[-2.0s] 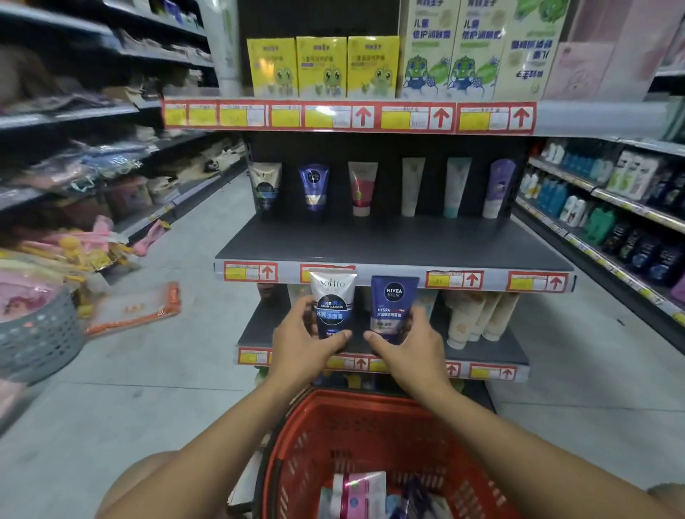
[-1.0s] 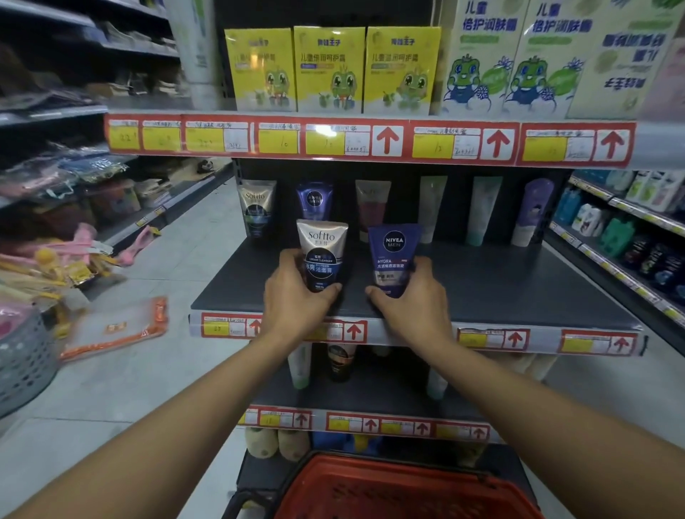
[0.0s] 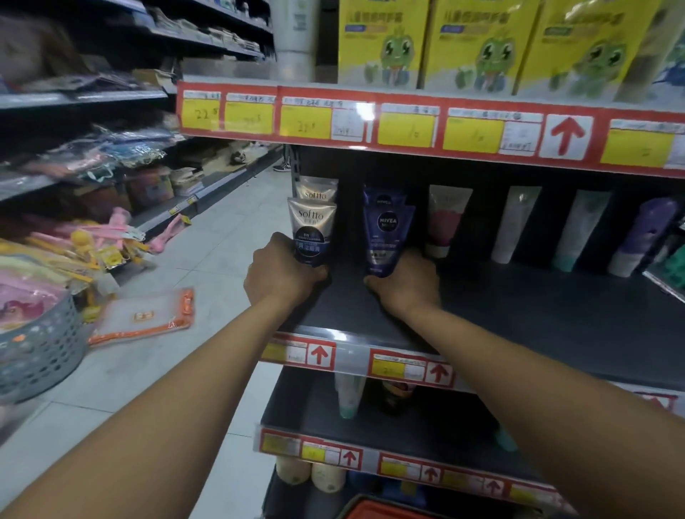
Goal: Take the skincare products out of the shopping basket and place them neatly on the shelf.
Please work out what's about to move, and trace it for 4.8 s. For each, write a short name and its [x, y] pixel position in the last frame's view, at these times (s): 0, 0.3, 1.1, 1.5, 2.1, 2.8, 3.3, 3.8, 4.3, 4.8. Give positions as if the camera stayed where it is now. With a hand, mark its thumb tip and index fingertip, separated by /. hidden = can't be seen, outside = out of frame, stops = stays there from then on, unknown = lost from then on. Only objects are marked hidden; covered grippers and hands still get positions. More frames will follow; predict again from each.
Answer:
left hand: [331, 266]/[293, 247] [327, 258]/[294, 244] [326, 252]/[295, 237] [326, 252]/[295, 237] [330, 255]/[298, 244] [365, 313]/[354, 279] [465, 485]/[464, 441] outside outside outside
right hand: [365, 277]/[391, 260] [363, 267]/[385, 252] [367, 263]/[384, 255] [368, 263]/[385, 254] [370, 271]/[389, 263] [479, 329]/[483, 313] [577, 488]/[577, 467] outside outside outside

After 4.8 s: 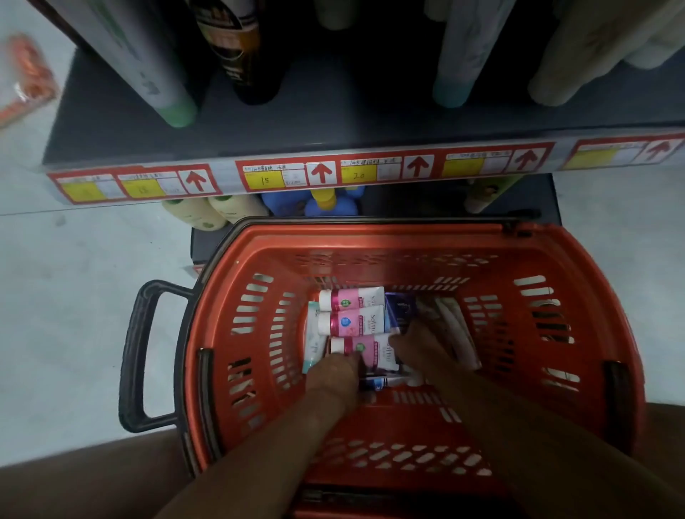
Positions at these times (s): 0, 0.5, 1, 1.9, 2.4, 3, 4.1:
silver and blue Softto tube: [379, 381] [380, 374] [372, 357] [252, 306] hidden hidden hidden
blue Nivea Men tube: [400, 314] [408, 314] [431, 307] [496, 276] hidden hidden hidden
left hand: [372, 393]/[360, 368] [387, 384]/[368, 374] [387, 381]/[375, 364] [336, 382]/[273, 312] unknown
right hand: [390, 335]/[406, 331] [402, 345]/[420, 324] [417, 343]/[434, 330] [428, 333]/[495, 274] unknown

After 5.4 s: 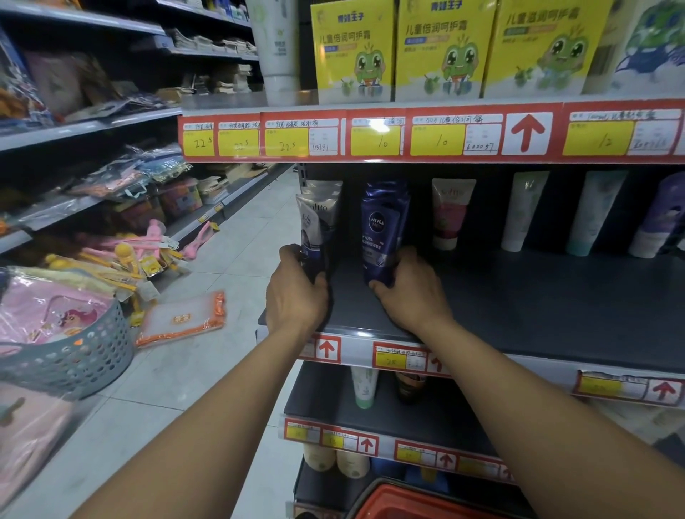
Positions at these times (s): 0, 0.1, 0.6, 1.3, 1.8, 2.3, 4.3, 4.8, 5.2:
left hand: [321, 273]/[300, 250] [320, 273]/[299, 251] [319, 272]/[300, 252] [320, 270]/[291, 251] [366, 329]/[356, 289] [477, 433]/[472, 394] outside outside outside
right hand: [371, 283]/[391, 258] [371, 283]/[390, 259] [370, 283]/[391, 258] [398, 281]/[413, 256] [481, 336]/[485, 312] [584, 451]/[587, 428] outside outside outside

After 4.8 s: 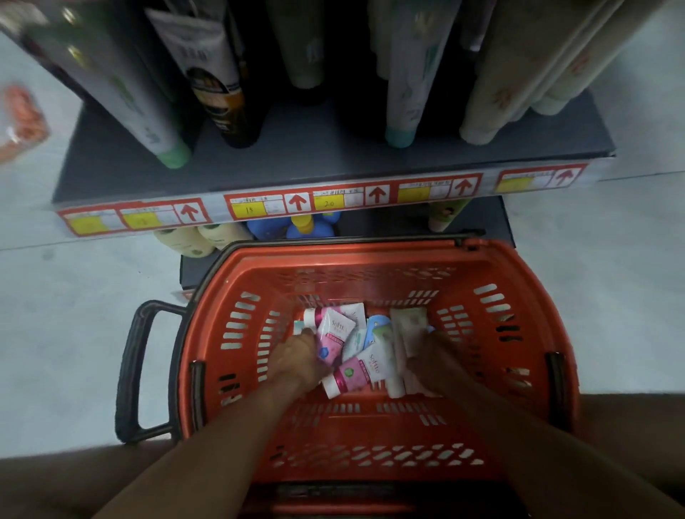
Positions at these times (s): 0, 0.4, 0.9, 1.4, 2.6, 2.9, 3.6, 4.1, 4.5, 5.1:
pink Softto tube with blue dot: [333, 336] [336, 323] [327, 273] hidden outside outside outside outside outside outside
pale green slim tube: [412, 334] [419, 316] [466, 256] hidden outside outside outside outside outside outside
left hand: [334, 360]/[314, 344] [344, 352]/[322, 325] [363, 314]/[316, 270] unknown
right hand: [408, 360]/[423, 336] [409, 349]/[435, 321] [437, 302]/[481, 253] unknown

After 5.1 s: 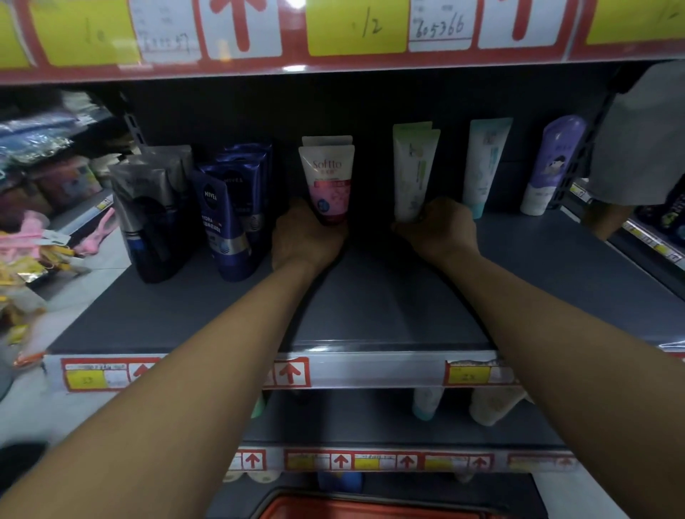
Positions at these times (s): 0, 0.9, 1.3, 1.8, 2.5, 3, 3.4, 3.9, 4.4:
left hand: [350, 218]/[323, 214] [349, 288]/[329, 255] [364, 378]/[340, 324] outside/[366, 507] outside outside outside outside outside
right hand: [394, 224]/[420, 220] [438, 291]/[447, 278] [465, 383]/[470, 348] outside/[455, 518] outside outside outside outside outside

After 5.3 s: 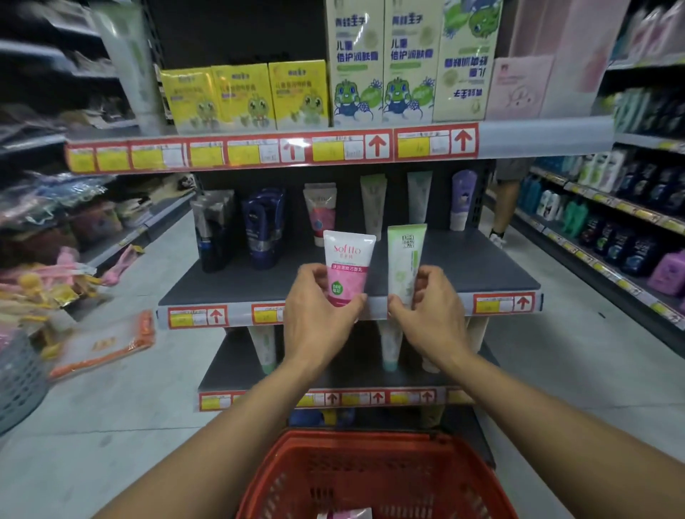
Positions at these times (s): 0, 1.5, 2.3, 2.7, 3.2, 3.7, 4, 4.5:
pink Softto tube with green dot: [347, 268] [320, 223] [319, 219] [320, 220] stops
pale green slim tube: [404, 265] [377, 219] stops
left hand: [364, 292]/[328, 268] [338, 249]/[306, 236] [333, 242]/[308, 234] [335, 243]/[308, 233] [332, 263]/[314, 247] [328, 277]/[314, 258] [332, 301]/[320, 273] [346, 364]/[335, 339]
right hand: [388, 297]/[410, 277] [371, 247]/[381, 246] [368, 242]/[381, 242] [369, 244]/[382, 243] [371, 259]/[389, 250] [387, 278]/[402, 270] [395, 302]/[406, 290] [394, 370]/[405, 358]

